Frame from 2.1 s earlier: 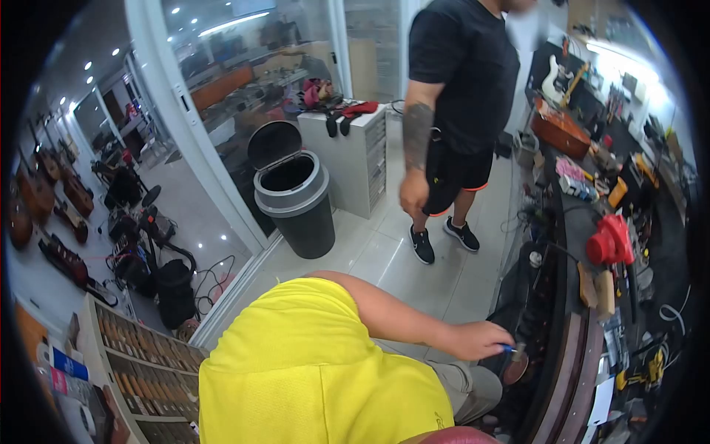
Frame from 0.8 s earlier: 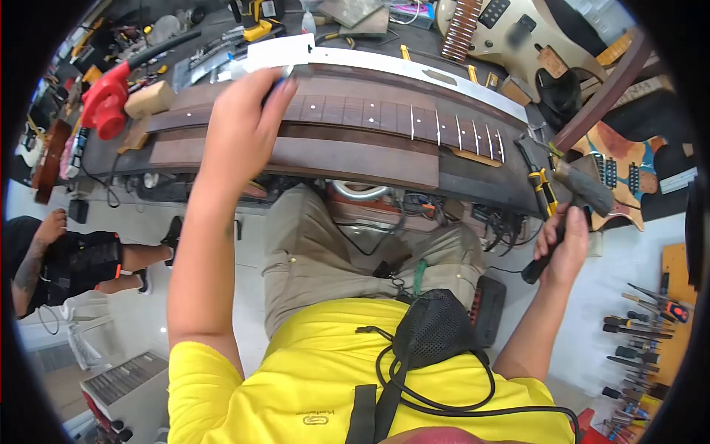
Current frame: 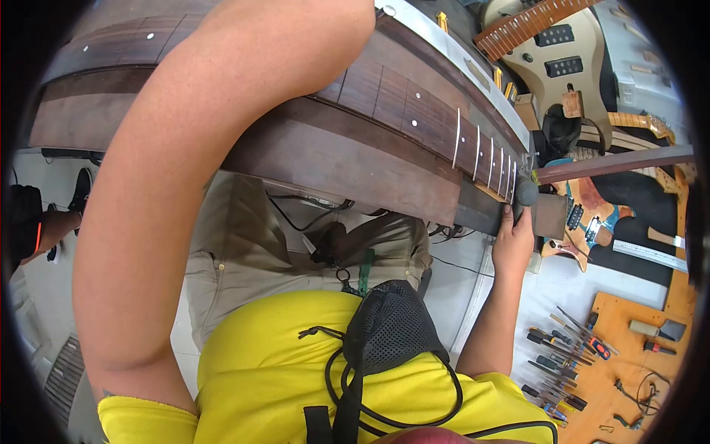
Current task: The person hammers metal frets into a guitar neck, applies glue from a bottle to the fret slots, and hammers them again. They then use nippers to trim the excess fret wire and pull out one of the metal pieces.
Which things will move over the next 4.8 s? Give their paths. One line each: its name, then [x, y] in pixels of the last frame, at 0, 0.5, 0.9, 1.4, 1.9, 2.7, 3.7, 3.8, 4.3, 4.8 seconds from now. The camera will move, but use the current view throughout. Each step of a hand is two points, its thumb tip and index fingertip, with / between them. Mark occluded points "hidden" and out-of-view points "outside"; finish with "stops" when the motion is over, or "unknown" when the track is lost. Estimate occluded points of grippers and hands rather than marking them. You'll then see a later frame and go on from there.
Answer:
blue-handled metal fret tool: hidden hidden hidden [374, 11] [494, 97] [477, 111] [485, 73] [484, 27] [472, 145] [463, 151]
black mallet with brass face: [524, 196] [525, 196] [529, 197] [549, 213] [584, 199] [584, 105] [620, 150] [614, 159] [596, 192] [595, 183]
left hand: [358, 25]/[335, 27] [342, 23]/[332, 29] [342, 26]/[333, 30] [346, 7]/outside [475, 98]/[464, 80] [461, 107]/[457, 90] [479, 73]/[465, 57] [491, 45]/[476, 27] [453, 142]/[465, 123] [435, 138]/[454, 122]
right hand: [511, 202]/[515, 206] [510, 200]/[516, 200] [511, 201]/[516, 200] [549, 209]/[535, 210] [590, 186]/[576, 188] [579, 96]/[546, 95] [632, 142]/[596, 150] [624, 155]/[595, 162] [600, 188]/[583, 177] [578, 184]/[562, 161]

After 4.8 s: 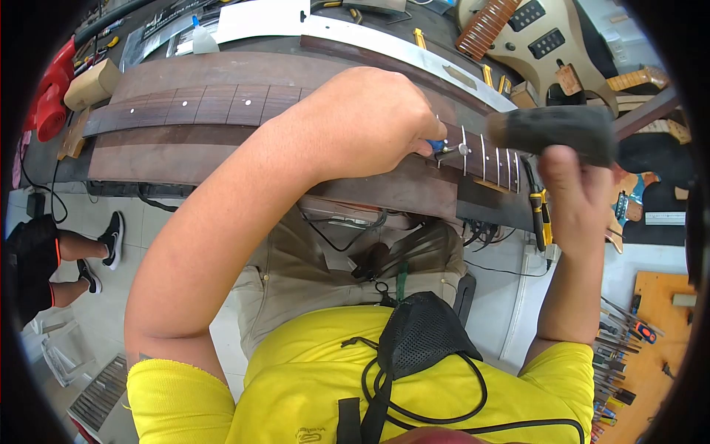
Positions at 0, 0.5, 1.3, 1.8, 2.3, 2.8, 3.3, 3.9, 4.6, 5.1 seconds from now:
blue-handled metal fret tool: [440, 147] [437, 149] [444, 90] [403, 41] [398, 54] [375, 38] [357, 27] stops
black mallet with brass face: [555, 135] [518, 139] [578, 158] [598, 191] [550, 211] [541, 197] [534, 184] [520, 182] [517, 179] [513, 180]
guitar neck with dark fretboard: [288, 107] [288, 107] [288, 107] [288, 107] [288, 107] [288, 107] [339, 118] [348, 117] [294, 112] [378, 121]
left hand: [414, 141]/[429, 125] [413, 140]/[428, 125] [435, 100]/[446, 80] [396, 34]/[393, 35] [379, 44]/[384, 36] [380, 47]/[375, 22] [308, 135]/[316, 85] [296, 138]/[297, 85] [235, 135]/[237, 84] [372, 126]/[384, 96]
right hand: [532, 140]/[520, 127] [501, 153]/[503, 138] [587, 156]/[560, 152] [609, 187]/[586, 184] [542, 210]/[537, 218] [538, 200]/[545, 196] [530, 194]/[542, 179] [521, 193]/[532, 182] stops

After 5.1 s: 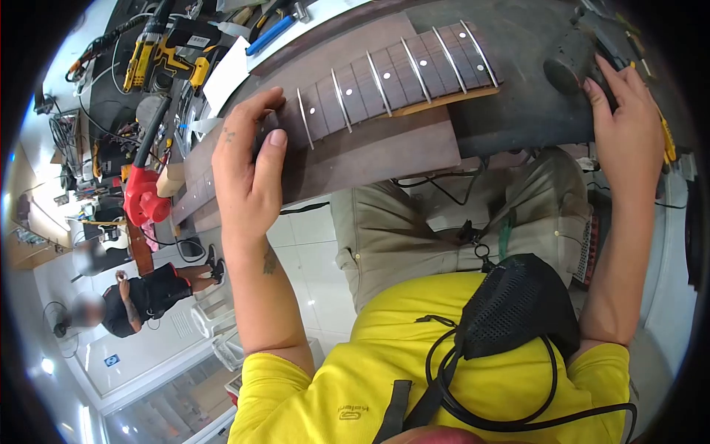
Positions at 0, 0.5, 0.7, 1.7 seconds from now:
guitar neck with dark fretboard: [286, 122] [281, 124] [281, 124] [259, 138]
left hand: [282, 131]/[280, 96] [282, 121]/[280, 91] [284, 117]/[274, 90] [310, 148]/[284, 92]

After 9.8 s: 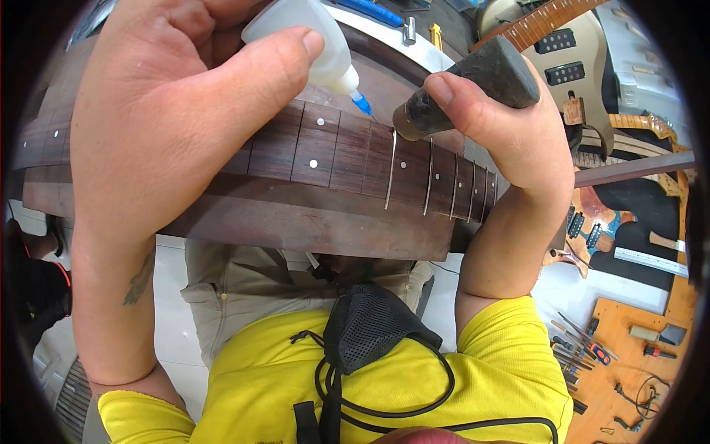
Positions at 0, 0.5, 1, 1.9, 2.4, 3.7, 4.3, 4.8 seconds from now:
black mallet with brass face: hidden [470, 90] [475, 94] [487, 93] [473, 81] [495, 60] [483, 61] [561, 140]

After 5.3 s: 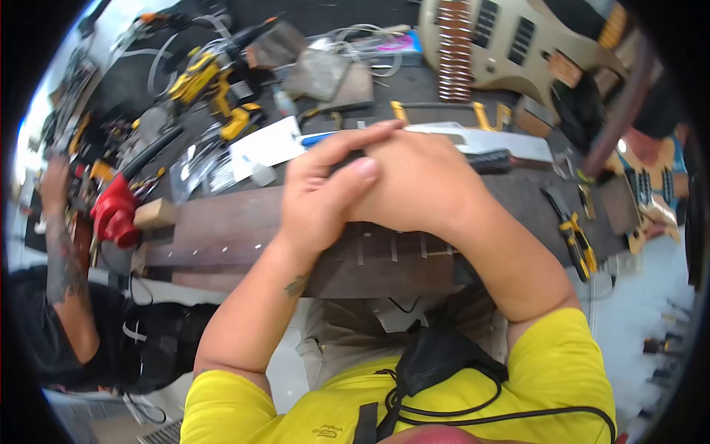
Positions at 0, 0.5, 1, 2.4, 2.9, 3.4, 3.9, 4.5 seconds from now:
black mallet with brass face: [416, 158] [437, 165] [392, 169] [396, 179] [392, 178] [393, 181] [400, 177] [401, 173]
left hand: [372, 162]/[390, 127] [372, 163]/[389, 126] [374, 169]/[390, 130] [377, 170]/[390, 167] [378, 168]/[382, 167] [381, 170]/[382, 167] [379, 168]/[383, 166] [366, 165]/[376, 161]
right hand: [356, 193]/[370, 186] [361, 199]/[376, 190] [353, 200]/[362, 180] [461, 125]/[453, 115] [466, 126]/[455, 116] [464, 123]/[455, 114] [433, 74]/[381, 54] [493, 117]/[487, 105]

